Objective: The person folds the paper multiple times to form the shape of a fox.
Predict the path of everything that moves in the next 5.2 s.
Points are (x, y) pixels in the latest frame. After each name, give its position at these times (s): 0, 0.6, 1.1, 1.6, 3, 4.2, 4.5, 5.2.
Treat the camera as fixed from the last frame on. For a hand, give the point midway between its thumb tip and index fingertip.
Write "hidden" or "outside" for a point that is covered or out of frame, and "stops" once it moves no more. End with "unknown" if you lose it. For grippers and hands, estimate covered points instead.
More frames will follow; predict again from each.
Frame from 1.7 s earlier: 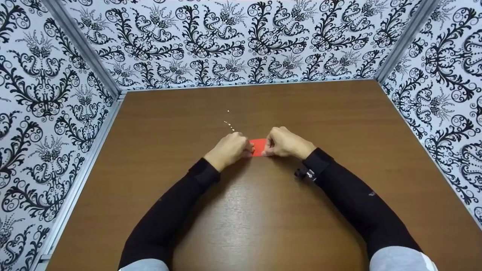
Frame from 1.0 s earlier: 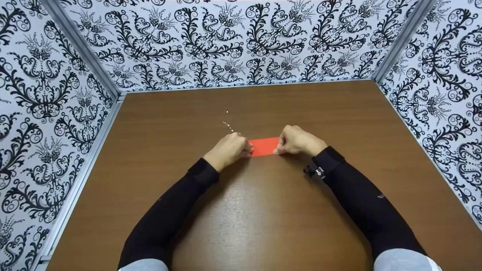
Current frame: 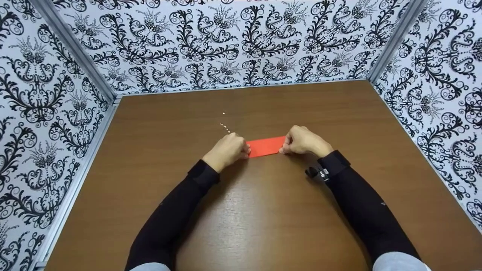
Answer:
red origami paper: (259, 148) (259, 148) (258, 148) (258, 148) (256, 137) (257, 116) (255, 121) (260, 128)
left hand: (248, 158) (249, 158) (249, 158) (250, 158) (250, 136) (252, 124) (253, 126) (258, 133)
right hand: (286, 153) (288, 139) (285, 140) (286, 141) (281, 126) (269, 122) stops

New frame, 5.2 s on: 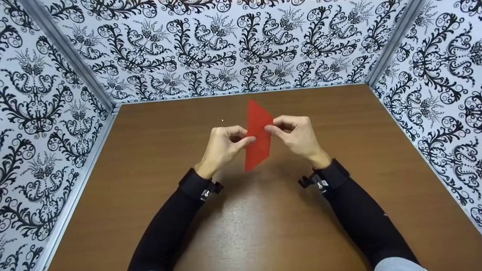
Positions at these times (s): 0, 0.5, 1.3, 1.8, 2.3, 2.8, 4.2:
red origami paper: (258, 135) (260, 138) (257, 133) (252, 129) (245, 123) (244, 119) (248, 156)
left hand: (256, 141) (256, 143) (254, 138) (249, 133) (243, 127) (241, 126) (250, 153)
right hand: (268, 131) (271, 127) (266, 137) (262, 146) (257, 149) (259, 142) (271, 138)

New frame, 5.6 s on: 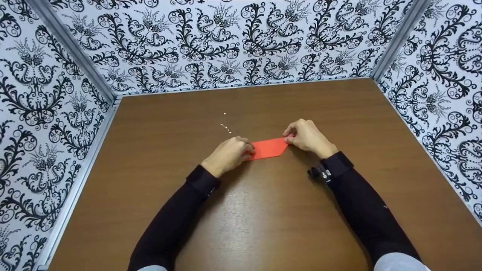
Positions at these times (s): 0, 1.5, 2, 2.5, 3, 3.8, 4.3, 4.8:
right hand: (285, 140) (272, 156) (269, 162) (267, 166) stops

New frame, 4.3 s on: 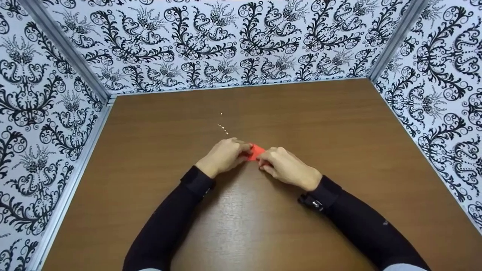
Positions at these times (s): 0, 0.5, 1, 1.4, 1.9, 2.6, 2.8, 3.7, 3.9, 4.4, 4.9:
right hand: (263, 169) (264, 170) (262, 171) (262, 171) (260, 172) (263, 146) (261, 147) (264, 149) (265, 150) (269, 153) (275, 157)

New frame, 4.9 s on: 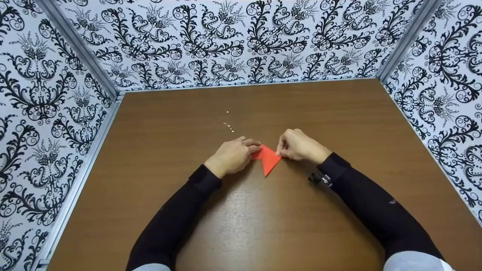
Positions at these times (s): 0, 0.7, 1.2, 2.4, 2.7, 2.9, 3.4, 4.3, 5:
red origami paper: (265, 157) (265, 156) (265, 157) (262, 156) (258, 153) stops
left hand: (257, 154) (258, 154) (258, 155) (256, 156) (248, 153) (239, 150) (232, 150) (236, 147) (245, 154)
right hand: (280, 156) (285, 152) (269, 149) (266, 154) stops

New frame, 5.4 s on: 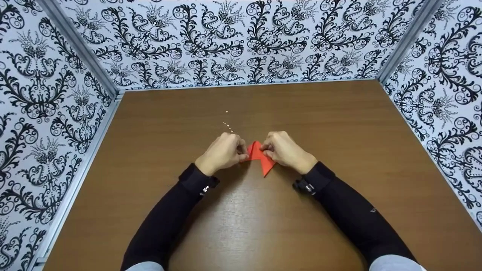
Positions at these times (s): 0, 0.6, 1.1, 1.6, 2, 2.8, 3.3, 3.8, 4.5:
left hand: (249, 159) (254, 163) (259, 167) (257, 170) (257, 170) (257, 169) (254, 152) (256, 148) (253, 152)

